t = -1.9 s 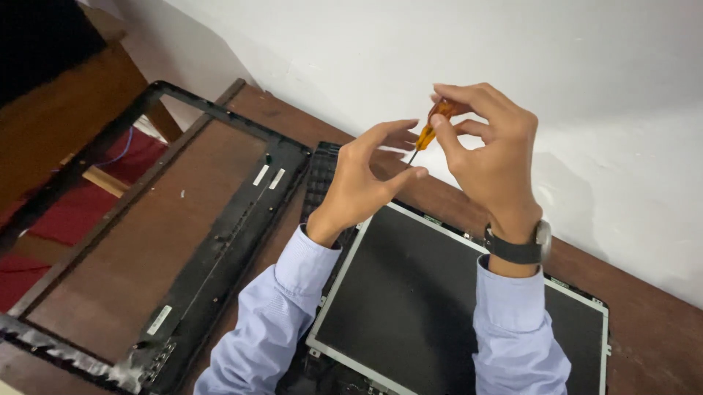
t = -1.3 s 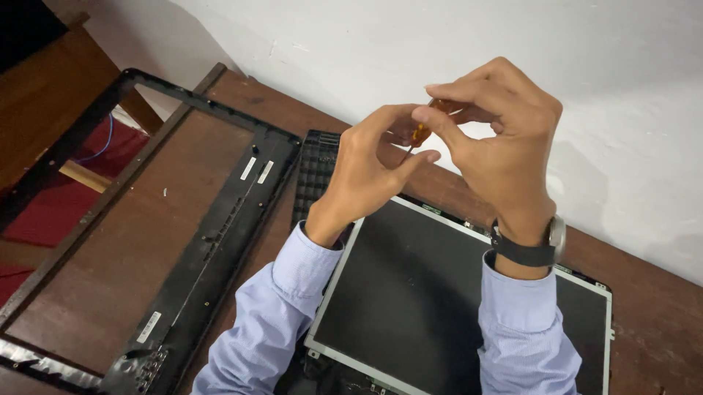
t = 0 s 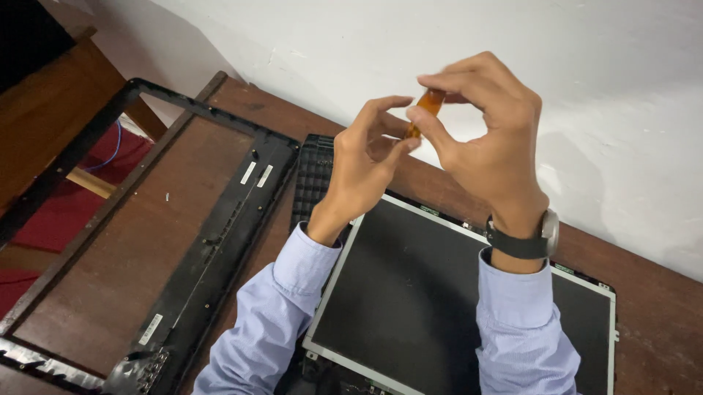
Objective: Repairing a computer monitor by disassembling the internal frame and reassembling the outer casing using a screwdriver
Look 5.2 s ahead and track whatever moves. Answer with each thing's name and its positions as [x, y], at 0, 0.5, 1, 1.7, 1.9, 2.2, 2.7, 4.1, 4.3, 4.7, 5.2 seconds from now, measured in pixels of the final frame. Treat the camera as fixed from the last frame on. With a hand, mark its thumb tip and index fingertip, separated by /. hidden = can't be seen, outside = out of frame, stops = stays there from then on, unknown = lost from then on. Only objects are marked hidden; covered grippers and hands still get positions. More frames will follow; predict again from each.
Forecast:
left hand: [418, 140]/[410, 101] [415, 136]/[412, 99] [420, 144]/[419, 114] [418, 139]/[414, 120] [413, 136]/[414, 115] [418, 138]/[415, 119] [420, 137]/[413, 117] [416, 138]/[415, 113] [417, 138]/[409, 123] [425, 150]/[418, 118] [426, 151]/[420, 105]
right hand: [414, 102]/[419, 81] [421, 98]/[418, 80] [419, 95]/[426, 83] [420, 93]/[420, 92] [433, 94]/[422, 89] [422, 96]/[418, 86] [424, 93]/[418, 89] [430, 96]/[414, 87] [425, 101]/[413, 94] [413, 98]/[434, 94] [407, 107]/[432, 96]

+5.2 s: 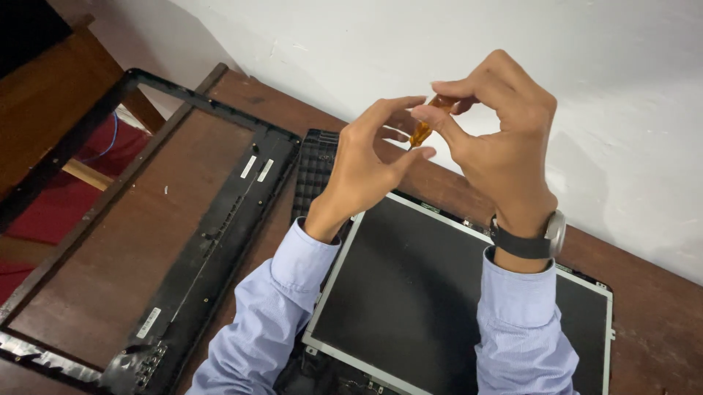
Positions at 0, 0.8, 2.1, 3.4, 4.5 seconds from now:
orange-handled screwdriver: [421, 133] [421, 120] [416, 132] [420, 125] [478, 192]
left hand: [428, 147]/[423, 100] [417, 137]/[423, 95] [430, 144]/[418, 88] [415, 140]/[413, 84] [411, 242]/[419, 224]
right hand: [411, 102]/[436, 91] [425, 97]/[427, 83] [418, 96]/[425, 88] [425, 95]/[428, 83] [492, 175]/[535, 139]

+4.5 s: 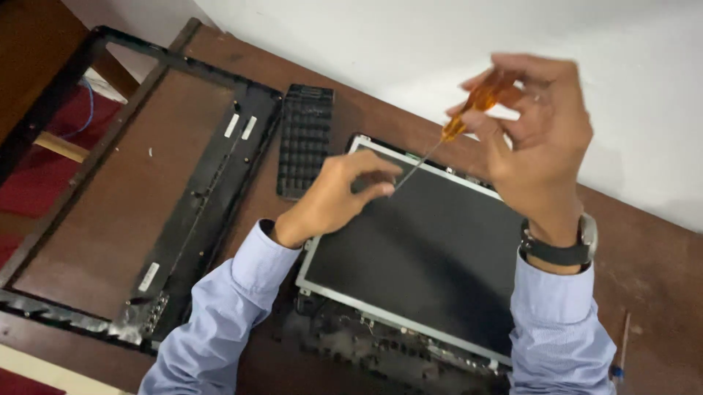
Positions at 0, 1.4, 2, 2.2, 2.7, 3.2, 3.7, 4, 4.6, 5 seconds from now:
orange-handled screwdriver: [453, 128] [446, 171] [373, 108] [375, 107] [370, 104] [341, 107] [353, 76] [352, 89] [345, 105] [358, 85]
left hand: [393, 186]/[400, 168] [368, 232]/[363, 227] [344, 172]/[343, 163] [327, 175]/[344, 161] [326, 175]/[341, 159] [325, 148]/[336, 114] [360, 103]/[339, 30] [367, 113]/[344, 29] [366, 113]/[346, 33] [363, 106]/[353, 64]
right hand: [464, 106]/[501, 62] [446, 170]/[527, 118] [346, 91]/[380, 42] [351, 86]/[382, 40] [346, 84]/[376, 39] [342, 75]/[348, 52] [331, 70]/[343, 46] [326, 79]/[341, 51] [328, 76]/[350, 62] [333, 73]/[351, 66]

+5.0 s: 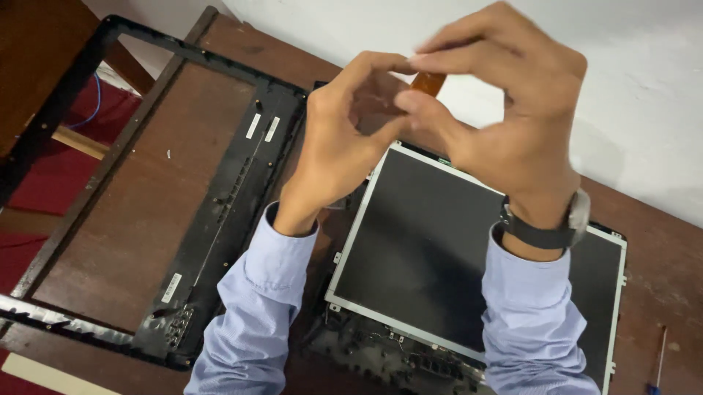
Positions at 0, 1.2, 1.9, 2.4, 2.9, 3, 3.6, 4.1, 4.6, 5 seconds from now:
orange-handled screwdriver: [422, 92] [412, 98] [398, 118] [407, 96] [397, 107] [392, 125] [409, 114] [416, 103] [392, 123] [508, 222]
left hand: [420, 114]/[415, 66] [421, 131]/[412, 43] [418, 127]/[403, 37] [409, 125]/[392, 23] [411, 128]/[409, 35] [416, 132]/[404, 39] [419, 137]/[408, 46] [415, 129]/[397, 31] [394, 136]/[379, 36] [376, 221]/[386, 141]
right hand: [397, 78]/[420, 71] [379, 97]/[409, 76] [383, 95]/[405, 72] [383, 88]/[408, 77] [394, 89]/[421, 81] [390, 90]/[417, 80] [403, 84]/[421, 89] [384, 101]/[411, 73] [394, 123]/[396, 79] [526, 208]/[572, 170]

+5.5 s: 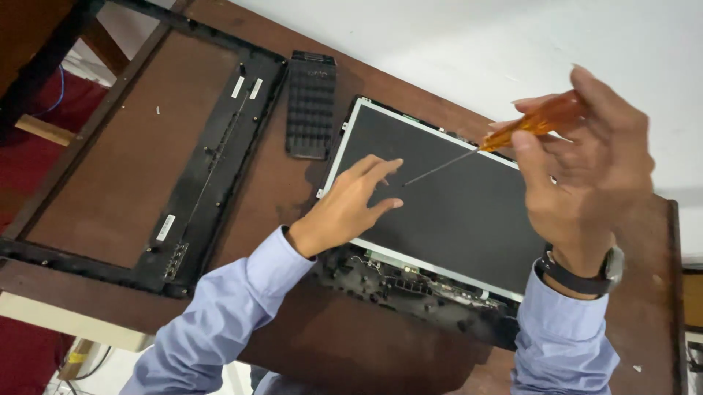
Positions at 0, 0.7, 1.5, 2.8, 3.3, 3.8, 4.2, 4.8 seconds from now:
orange-handled screwdriver: [492, 143] [536, 204] [520, 229] [363, 150] [355, 151] [345, 135] [339, 139] [354, 136]
left hand: [398, 204]/[403, 160] [407, 226]/[390, 228] [406, 239]/[368, 254] [306, 212]/[322, 199] [307, 208]/[319, 190] [376, 149]/[353, 73] [377, 166]/[360, 53] [371, 167]/[371, 64]
right hand: [522, 131]/[580, 79] [597, 195]/outside [573, 235]/[698, 206] [346, 157]/[371, 104] [357, 147]/[364, 101] [333, 116]/[341, 100] [331, 125]/[352, 110] [351, 141]/[368, 123]

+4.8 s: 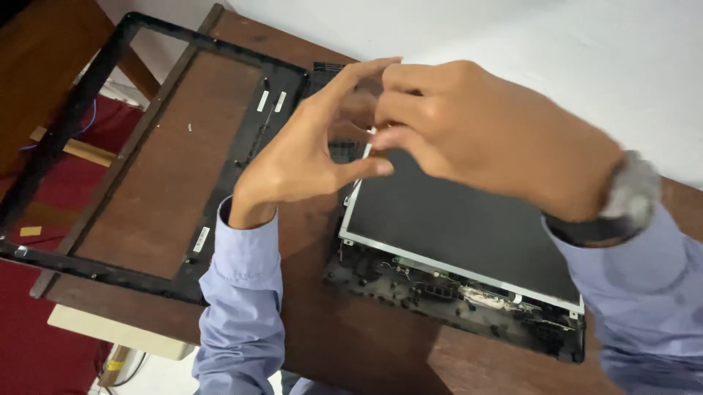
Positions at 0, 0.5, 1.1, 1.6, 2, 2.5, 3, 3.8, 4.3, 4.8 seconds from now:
orange-handled screwdriver: [379, 137] [391, 124] [383, 145] [383, 145] [386, 150] [378, 134] [372, 152] [637, 279] [617, 279] hidden
black plastic monitor bezel frame: [156, 156] [156, 156] [156, 156] [156, 156] [156, 156] [156, 156] [156, 156] [185, 171] [172, 166] [342, 121]
left hand: [397, 167]/[395, 67] [398, 154]/[389, 128] [397, 171]/[388, 128] [390, 161]/[377, 37] [393, 171]/[382, 40] [402, 169]/[388, 45] [385, 154]/[380, 54] [260, 228]/[194, 182] [226, 230]/[166, 185] [424, 200]/[357, 96]
right hand: [376, 142]/[392, 124] [373, 141]/[385, 107] [363, 138]/[395, 114] [385, 157]/[384, 141] [389, 159]/[391, 139] [377, 144]/[411, 132] [363, 146]/[386, 131] [634, 289]/[646, 285] [613, 293]/[626, 298] [637, 312]/[680, 265]

